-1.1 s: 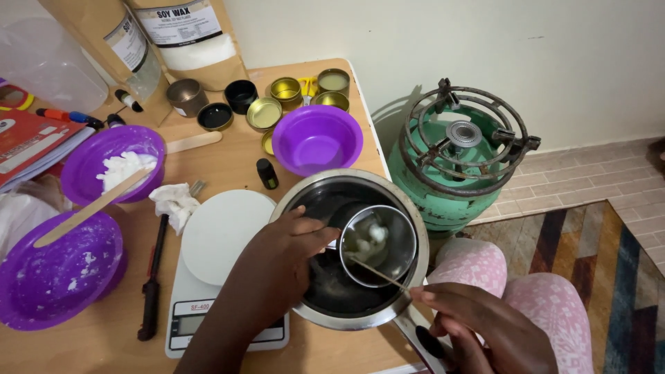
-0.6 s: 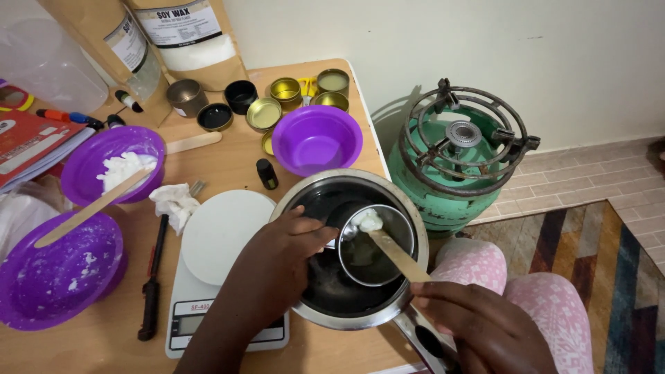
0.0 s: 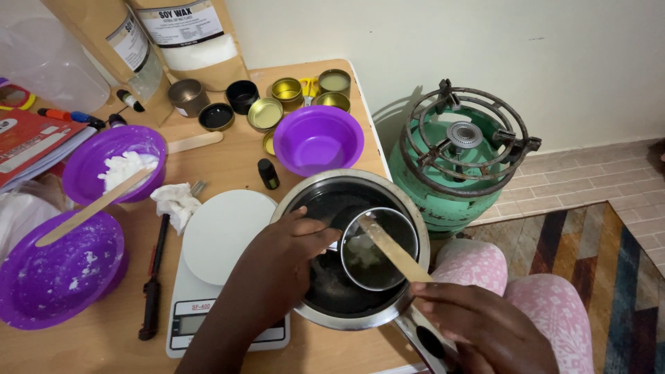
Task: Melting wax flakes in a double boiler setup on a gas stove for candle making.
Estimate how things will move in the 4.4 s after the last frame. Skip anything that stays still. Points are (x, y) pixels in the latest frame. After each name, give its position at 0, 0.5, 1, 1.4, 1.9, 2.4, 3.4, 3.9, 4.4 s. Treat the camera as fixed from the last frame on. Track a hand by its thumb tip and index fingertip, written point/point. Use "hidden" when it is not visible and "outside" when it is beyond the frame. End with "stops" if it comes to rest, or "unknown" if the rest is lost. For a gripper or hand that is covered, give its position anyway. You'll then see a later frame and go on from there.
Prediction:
wooden stirring stick: (409, 269) (407, 288) (416, 270) (416, 265) (418, 274) (411, 285) (407, 286) (429, 282) (418, 278)
right hand: (450, 327)/(426, 310) (455, 324)/(440, 304) (461, 320)/(437, 309) (463, 325)/(436, 311) (479, 320)/(457, 308) (462, 324)/(445, 309) (439, 342)/(439, 338) (495, 303)/(471, 280) (471, 303)/(454, 286)

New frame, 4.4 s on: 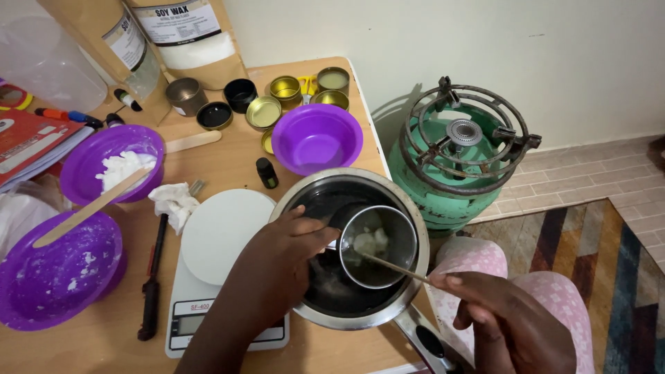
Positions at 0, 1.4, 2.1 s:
wooden stirring stick: (418, 276) (474, 255) (502, 261)
right hand: (470, 301)/(453, 285) (528, 262)/(526, 231) (571, 267)/(569, 239)

